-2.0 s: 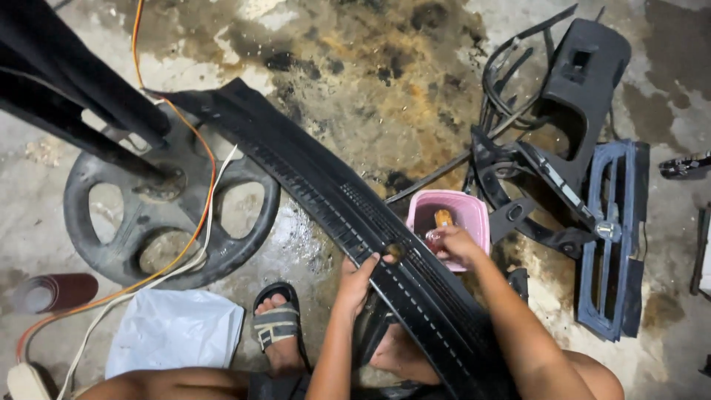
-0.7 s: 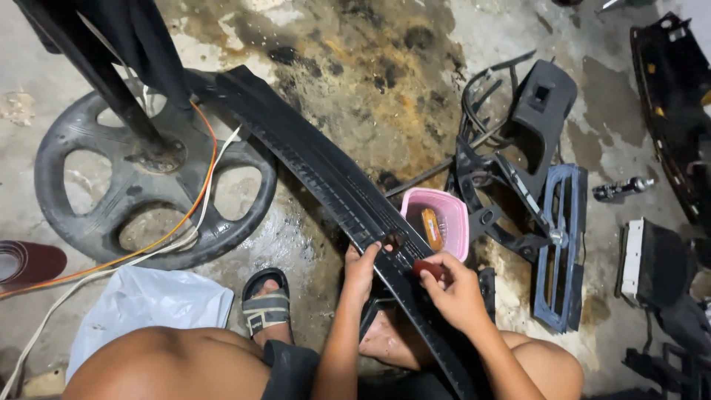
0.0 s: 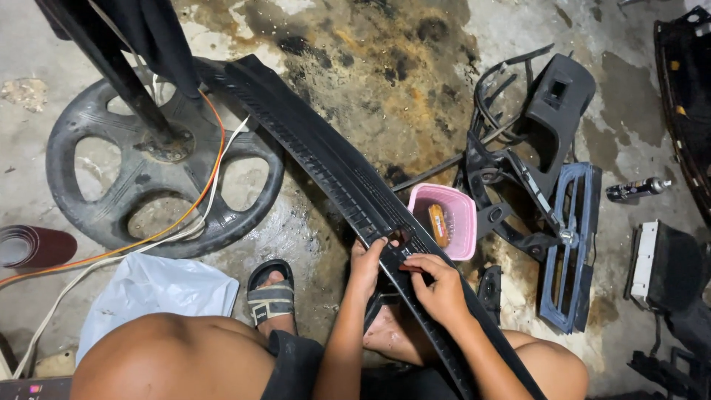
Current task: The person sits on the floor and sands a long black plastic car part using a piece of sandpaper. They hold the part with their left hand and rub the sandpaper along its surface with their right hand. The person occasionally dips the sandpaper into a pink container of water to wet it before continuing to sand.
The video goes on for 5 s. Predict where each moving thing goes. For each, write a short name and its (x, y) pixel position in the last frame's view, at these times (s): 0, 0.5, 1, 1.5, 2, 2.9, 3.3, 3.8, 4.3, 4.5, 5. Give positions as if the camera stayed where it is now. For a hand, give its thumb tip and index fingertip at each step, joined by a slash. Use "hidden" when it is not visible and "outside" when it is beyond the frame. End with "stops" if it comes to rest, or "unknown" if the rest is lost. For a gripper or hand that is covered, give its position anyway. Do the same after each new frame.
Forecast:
small reddish-brown sandpaper piece: (411, 267) (397, 271) (407, 273) (413, 264) (388, 276) (444, 239) (453, 233) (436, 232) (459, 216) (433, 240) (391, 264)
left hand: (385, 239)/(379, 234) (383, 240)/(380, 233) (384, 239)/(388, 231) (385, 237)/(385, 233) (387, 237)/(386, 234) (383, 239)/(380, 235) (384, 237)/(381, 238) (388, 236)/(386, 235) (386, 235)/(390, 234) (385, 238)/(396, 239) (381, 240)/(395, 243)
right hand: (417, 273)/(404, 266) (412, 277)/(394, 273) (419, 282)/(403, 274) (422, 275)/(410, 262) (400, 284)/(383, 277) (445, 239)/(440, 225) (457, 231)/(456, 223) (436, 230)/(434, 225) (461, 213)/(458, 201) (438, 247)/(428, 239) (406, 277)/(388, 268)

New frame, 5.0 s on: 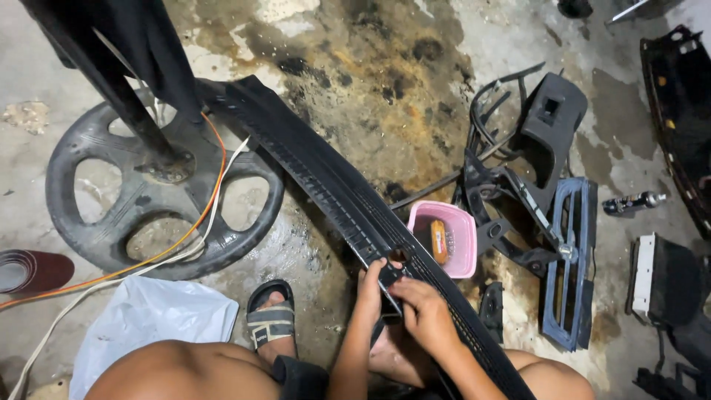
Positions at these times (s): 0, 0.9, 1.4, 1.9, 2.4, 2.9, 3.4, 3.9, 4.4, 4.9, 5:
small reddish-brown sandpaper piece: (393, 287) (397, 291) (395, 292) (396, 289) (403, 280) (449, 274) (457, 278) (456, 273) (445, 277) (438, 279) (439, 280)
left hand: (382, 262)/(397, 264) (382, 257)/(385, 262) (384, 256)/(386, 263) (384, 257)/(390, 262) (385, 256)/(392, 262) (386, 253)/(394, 262) (433, 265)/(424, 249) (440, 277)/(436, 273) (434, 276)/(428, 250) (430, 269)/(428, 261) (430, 269)/(427, 263)
right hand: (408, 300)/(391, 290) (410, 298)/(393, 297) (406, 298)/(392, 299) (406, 290)/(391, 293) (409, 280)/(398, 280) (452, 271)/(449, 251) (456, 276)/(455, 257) (454, 271)/(457, 254) (442, 275)/(446, 257) (434, 277)/(438, 263) (433, 277)/(438, 263)

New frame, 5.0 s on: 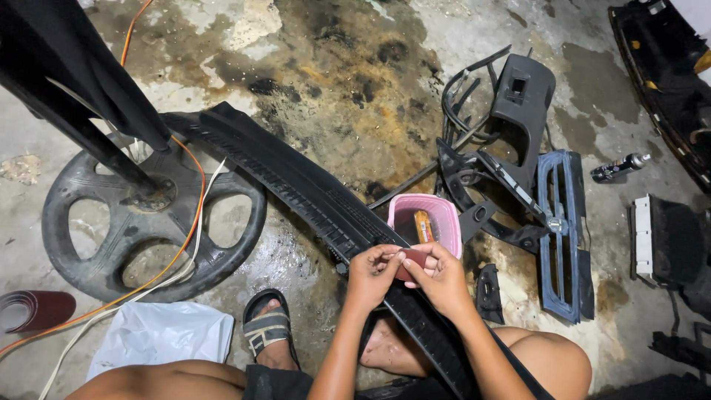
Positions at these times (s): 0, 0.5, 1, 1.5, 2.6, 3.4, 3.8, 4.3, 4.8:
small reddish-brown sandpaper piece: (412, 264) (412, 265) (412, 263) (410, 264) (420, 227) (386, 284) (377, 280) (375, 283) (365, 290)
left hand: (402, 255)/(400, 250) (403, 256)/(398, 252) (404, 258)/(400, 252) (401, 255)/(398, 246) (352, 242)/(354, 238) (357, 251)/(358, 244) stops
right hand: (406, 262)/(410, 249) (407, 262)/(410, 249) (407, 262)/(410, 249) (405, 264)/(408, 250) (430, 219)/(418, 216) (394, 294)/(384, 288) (382, 287)/(372, 285) (389, 289)/(370, 286) (375, 294)/(361, 297)

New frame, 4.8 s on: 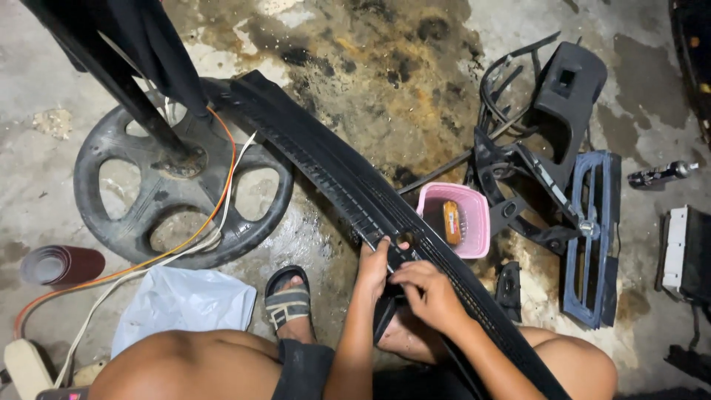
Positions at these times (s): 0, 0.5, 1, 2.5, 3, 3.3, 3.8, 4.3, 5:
small reddish-brown sandpaper piece: (396, 278) (434, 262) (411, 265) (398, 276) (459, 237) (476, 229) (446, 227) (458, 220) (391, 267)
left hand: (387, 234)/(385, 231) (386, 236)/(384, 232) (389, 235)/(387, 230) (385, 237)/(388, 230) (383, 234)/(385, 233) (385, 233)/(386, 234) (394, 226)/(388, 235) (386, 232)/(388, 238) (383, 229)/(399, 235)
right hand: (406, 283)/(392, 284) (443, 261)/(439, 251) (419, 271)/(406, 270) (410, 280)/(393, 279) (467, 236)/(462, 226) (481, 225)/(479, 218) (444, 226)/(440, 221) (459, 216)/(453, 206) (403, 272)/(388, 271)

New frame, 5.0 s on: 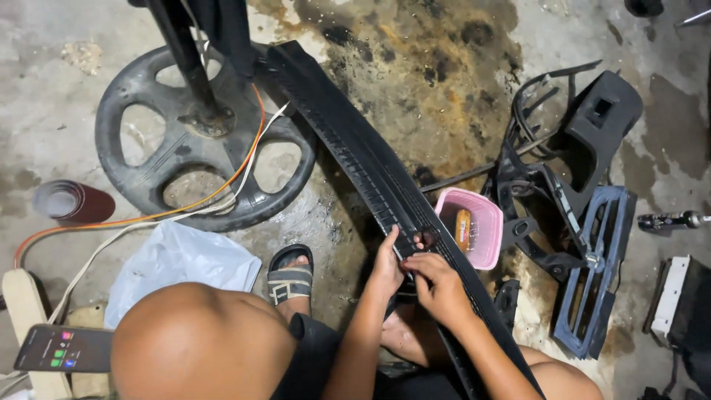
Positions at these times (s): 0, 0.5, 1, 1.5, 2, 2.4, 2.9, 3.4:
small reddish-brown sandpaper piece: (407, 264) (406, 265) (405, 266) (416, 259) (419, 253) (415, 257) (415, 258) (404, 268)
left hand: (400, 225)/(414, 234) (392, 217)/(410, 228) (381, 223)/(404, 230) (384, 223)/(404, 230) (386, 221)/(405, 231) (380, 223)/(407, 233) stops
right hand: (418, 272)/(403, 268) (415, 273)/(399, 268) (414, 273)/(399, 269) (423, 263)/(412, 263) (424, 258)/(417, 259) (425, 264)/(411, 263) (424, 269)/(410, 262) (414, 276)/(399, 272)

